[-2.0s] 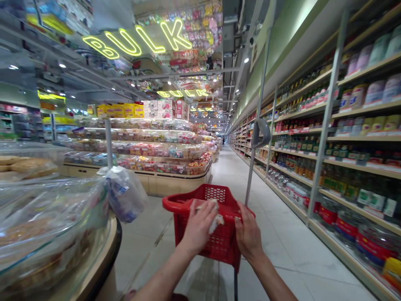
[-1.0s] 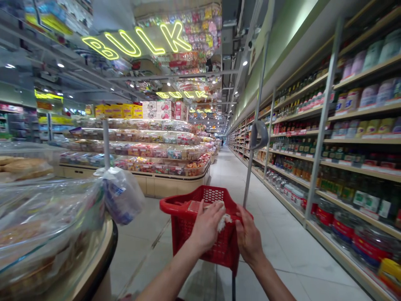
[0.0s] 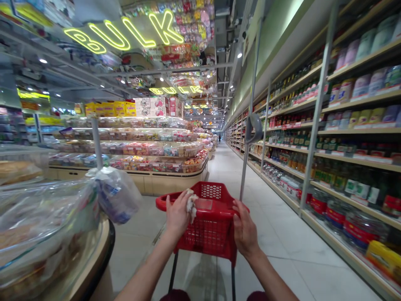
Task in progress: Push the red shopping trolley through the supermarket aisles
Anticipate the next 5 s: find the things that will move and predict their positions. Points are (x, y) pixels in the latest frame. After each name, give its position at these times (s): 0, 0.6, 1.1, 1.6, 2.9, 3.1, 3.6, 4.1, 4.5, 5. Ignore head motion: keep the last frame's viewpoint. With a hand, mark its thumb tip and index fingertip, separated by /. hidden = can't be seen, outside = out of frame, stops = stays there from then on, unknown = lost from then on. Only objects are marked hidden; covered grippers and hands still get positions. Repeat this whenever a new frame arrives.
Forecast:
small red shopping trolley: (204, 222) (202, 224) (202, 225) (202, 222) (203, 223) (203, 221) (203, 223) (203, 222) (204, 220) (213, 220)
crumpled white wipe: (191, 206) (225, 217) (220, 213) (192, 206) (225, 214) (199, 205) (210, 211) (207, 209) (181, 205) (231, 220)
left hand: (197, 209)/(203, 196) (215, 215)/(221, 205) (210, 216)/(217, 205) (186, 211)/(194, 198) (217, 217)/(224, 205) (201, 208)/(207, 197) (204, 214)/(211, 202) (196, 212)/(205, 200) (174, 205)/(182, 201) (227, 227)/(233, 213)
right hand: (237, 217)/(236, 201) (234, 217)/(234, 201) (234, 217)/(233, 202) (234, 217)/(233, 202) (237, 218)/(236, 201) (236, 218)/(235, 201) (235, 218)/(233, 202) (222, 212)/(219, 204) (225, 214)/(221, 208) (237, 208)/(229, 203)

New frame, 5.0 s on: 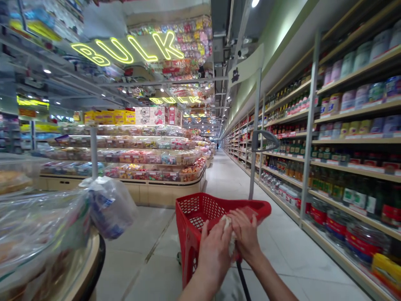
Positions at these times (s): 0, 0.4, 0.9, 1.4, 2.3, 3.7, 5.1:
small red shopping trolley: (212, 234) (208, 236) (205, 236) (204, 244) (203, 248) (203, 242) (201, 246)
crumpled white wipe: (230, 234) (215, 243) (230, 243) (244, 239) (240, 240) (256, 238) (236, 241)
left hand: (226, 242)/(232, 226) (213, 244)/(221, 228) (231, 249)/(236, 233) (244, 247)/(247, 230) (233, 247)/(238, 231) (244, 246)/(251, 229) (230, 246)/(235, 231)
right hand: (236, 221)/(228, 215) (247, 222)/(239, 214) (266, 239)/(262, 222) (271, 232)/(265, 219) (271, 233)/(265, 219) (268, 233)/(260, 221) (265, 241)/(259, 224)

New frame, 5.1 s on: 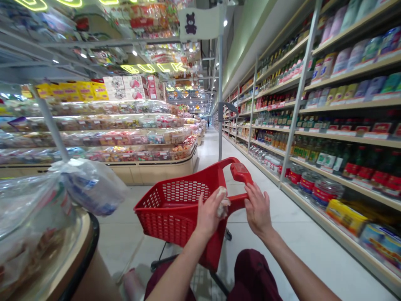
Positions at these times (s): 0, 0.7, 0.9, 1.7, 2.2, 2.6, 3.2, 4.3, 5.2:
small red shopping trolley: (191, 212) (193, 211) (195, 212) (201, 208) (204, 208) (204, 208) (207, 207) (205, 208) (202, 205)
crumpled white wipe: (223, 203) (217, 205) (188, 211) (177, 212) (175, 212) (181, 210) (159, 215) (198, 206) (213, 200)
left hand: (217, 208)/(222, 195) (206, 211)/(211, 198) (192, 213)/(197, 200) (172, 221)/(177, 205) (170, 219)/(175, 207) (173, 219)/(180, 207) (157, 223)/(162, 210) (191, 215)/(196, 203) (211, 207)/(216, 195)
right hand: (248, 200)/(243, 188) (228, 198)/(225, 193) (224, 201)/(221, 195) (208, 210)/(205, 203) (212, 210)/(208, 203) (211, 210)/(208, 204) (214, 210)/(211, 203) (219, 205)/(217, 198) (245, 190)/(243, 184)

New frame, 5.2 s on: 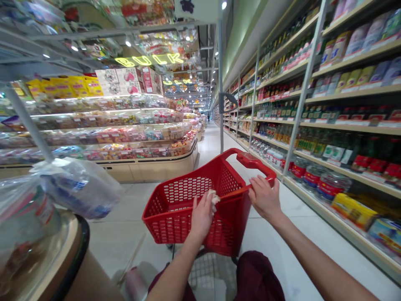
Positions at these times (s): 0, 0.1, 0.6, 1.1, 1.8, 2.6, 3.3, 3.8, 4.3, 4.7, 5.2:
crumpled white wipe: (214, 199) (212, 200) (203, 202) (171, 208) (180, 207) (222, 193) (249, 215) (247, 203) (243, 185) (236, 213) (235, 205)
left hand: (212, 206)/(217, 193) (211, 206)/(215, 193) (205, 208)/(211, 195) (167, 219)/(175, 205) (172, 219)/(180, 204) (218, 196)/(225, 189) (184, 222)/(188, 203) stops
right hand: (249, 189)/(246, 182) (255, 186)/(251, 179) (251, 188)/(248, 181) (220, 201)/(219, 196) (226, 197)/(224, 194) (221, 206)/(222, 189) (258, 214)/(246, 205) (255, 211)/(244, 203) (249, 193)/(243, 182) (245, 214)/(233, 210) (243, 209)/(231, 204)

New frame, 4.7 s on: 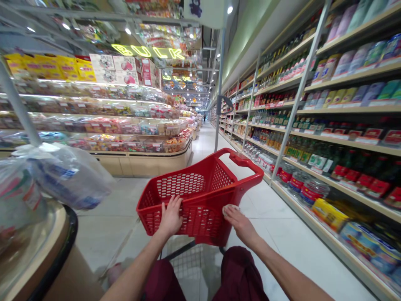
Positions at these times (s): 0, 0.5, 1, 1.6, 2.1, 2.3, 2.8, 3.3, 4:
crumpled white wipe: (228, 210) (228, 203) (216, 188) (166, 227) (148, 212) (166, 223) (181, 222) (189, 204) (209, 205)
left hand: (176, 218)/(182, 200) (174, 218)/(180, 200) (173, 219)/(180, 201) (135, 214)/(143, 201) (132, 207)/(139, 205) (137, 211)/(142, 207) (153, 219)/(158, 204) (164, 224)/(170, 204) (178, 220)/(185, 201)
right hand: (236, 212)/(226, 207) (235, 206)/(225, 201) (221, 211)/(211, 207) (161, 238)/(155, 236) (146, 230)/(140, 227) (159, 235)/(156, 232) (174, 233)/(169, 231) (192, 223)/(184, 220) (217, 217)/(207, 212)

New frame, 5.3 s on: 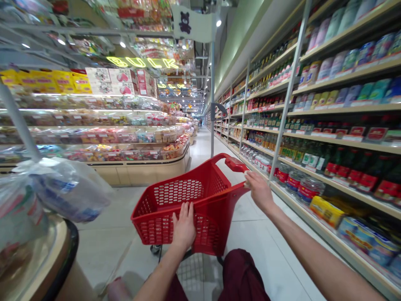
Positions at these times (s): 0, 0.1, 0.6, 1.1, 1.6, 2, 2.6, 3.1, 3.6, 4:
crumpled white wipe: (247, 176) (224, 186) (219, 189) (222, 187) (238, 180) (242, 184) (213, 194) (215, 192) (237, 187) (240, 189)
left hand: (187, 226)/(191, 205) (186, 226)/(191, 205) (187, 228)/(191, 205) (189, 230)/(191, 205) (190, 231)/(191, 205) (192, 232)/(192, 206) stops
right hand: (248, 184)/(241, 178) (232, 192)/(224, 187) (224, 195)/(218, 189) (230, 192)/(222, 186) (238, 187)/(232, 180) (243, 187)/(237, 182) (223, 200)/(213, 194) (223, 198)/(213, 192) (237, 196)/(230, 187) (244, 205)/(236, 197)

